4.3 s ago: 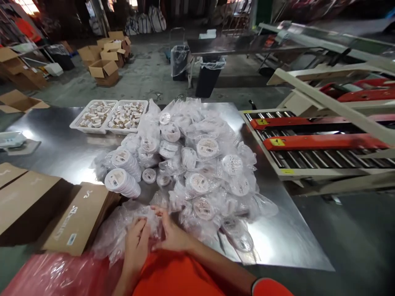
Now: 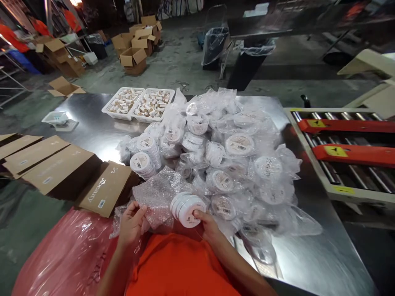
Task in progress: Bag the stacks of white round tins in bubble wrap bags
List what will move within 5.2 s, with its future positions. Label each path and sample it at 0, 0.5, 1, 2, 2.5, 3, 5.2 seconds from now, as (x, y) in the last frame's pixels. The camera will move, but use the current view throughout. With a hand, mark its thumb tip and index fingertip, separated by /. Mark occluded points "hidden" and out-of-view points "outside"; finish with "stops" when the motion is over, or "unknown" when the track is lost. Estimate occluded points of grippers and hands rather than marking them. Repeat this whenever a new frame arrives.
stack of white round tins: (188, 210) (176, 221) (162, 235) (176, 219) (181, 212) (177, 218) (182, 205)
bubble wrap bag: (157, 196) (141, 224) (149, 206) (164, 189) (165, 192) (175, 201) (177, 207)
left hand: (145, 205)/(141, 207) (117, 217)/(116, 215) (152, 211)/(148, 215) (158, 201)/(157, 206) (168, 212)/(167, 223) (169, 205)/(169, 205) (174, 206)/(174, 212)

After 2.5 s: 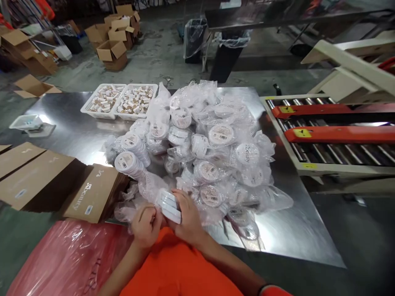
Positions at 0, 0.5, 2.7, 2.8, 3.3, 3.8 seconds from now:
stack of white round tins: (170, 206) (167, 212) (170, 200) (170, 200) (168, 199) (167, 199)
bubble wrap bag: (153, 189) (164, 197) (166, 202) (166, 202) stops
left hand: (157, 209)/(157, 219) (158, 201)/(158, 202) (163, 201)/(164, 207) (158, 200)/(161, 206) (154, 204)/(156, 209) (153, 206)/(155, 212)
right hand: (169, 213)/(171, 195) (173, 221)/(163, 198) unknown

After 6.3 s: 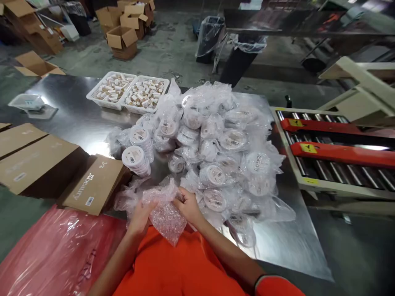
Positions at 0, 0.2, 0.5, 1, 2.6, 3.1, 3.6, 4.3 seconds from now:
stack of white round tins: (134, 158) (134, 158) (134, 158) (134, 158) (134, 157) (168, 182) (172, 197) (179, 221)
bubble wrap bag: (165, 212) (168, 218) (164, 204) (153, 213) (131, 182) (153, 218) (145, 191) (162, 188)
left hand: (156, 199)/(158, 193) (157, 202)/(161, 193) (151, 199)/(153, 196) (126, 200)/(125, 204) (131, 170)/(134, 167) (147, 196)/(151, 194) (140, 204)/(140, 207) (154, 205)/(160, 201)
right hand: (171, 198)/(171, 197) (173, 207)/(168, 203) (175, 186)/(178, 174) (167, 204)/(174, 207) (137, 157)/(139, 152) (166, 181)/(166, 174) unknown

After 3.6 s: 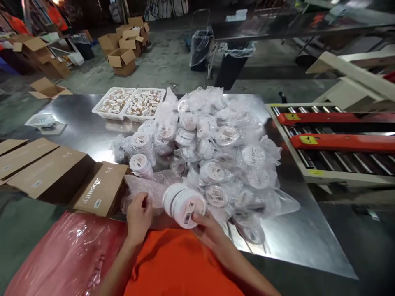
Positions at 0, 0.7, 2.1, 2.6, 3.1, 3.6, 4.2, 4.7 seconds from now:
stack of white round tins: (172, 191) (180, 212) (179, 198) (179, 197) (175, 203) (253, 76) hidden hidden
bubble wrap bag: (148, 189) (163, 185) (169, 192) (177, 196) (173, 204) (250, 73) hidden hidden
bubble wrap bag: hidden hidden hidden hidden hidden (171, 184) (171, 184) (167, 176)
left hand: (144, 201)/(144, 204) (157, 201)/(162, 197) (169, 198)/(167, 209) (166, 201)/(165, 212) (180, 201)/(181, 209) (154, 206)/(155, 208) (148, 208)/(149, 211) (154, 206)/(156, 208)

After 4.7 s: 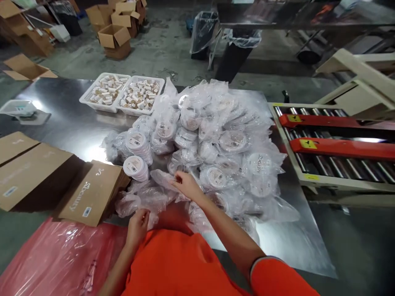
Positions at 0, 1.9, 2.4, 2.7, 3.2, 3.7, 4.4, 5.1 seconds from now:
stack of white round tins: (136, 142) hidden (206, 171) (181, 239) (191, 224) (201, 227) (191, 215) (195, 201)
bubble wrap bag: (164, 180) (143, 151) (130, 179) (160, 190) (175, 192) (186, 193) (186, 198) (192, 193)
left hand: (149, 213)/(151, 215) (131, 147)/(134, 151) (115, 183)/(111, 180) (155, 202)/(152, 204) (161, 208)/(160, 222) (166, 216)/(165, 235) (176, 202)/(174, 217) (173, 204)/(176, 210)

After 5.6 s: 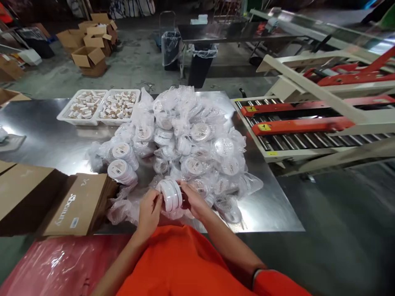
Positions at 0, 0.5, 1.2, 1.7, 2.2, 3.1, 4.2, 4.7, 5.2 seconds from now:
stack of white round tins: (169, 195) (165, 200) (154, 202) (153, 169) (158, 164) stops
bubble wrap bag: (168, 197) (165, 197) (154, 199) (153, 171) (158, 165) stops
stack of white round tins: (119, 170) (119, 170) (119, 170) (119, 170) (119, 170) (119, 170) (119, 168) (140, 184) (160, 192)
bubble wrap bag: hidden hidden hidden (141, 199) (157, 190) (145, 197) (123, 184) (143, 205) (90, 225)
left hand: (162, 195)/(162, 204) (155, 204)/(154, 214) (154, 207)/(155, 216) (145, 205)/(148, 207) (159, 179)/(157, 179) (148, 204)/(150, 201) (116, 175)/(120, 177) (138, 195)/(143, 197) (105, 213)/(103, 221)

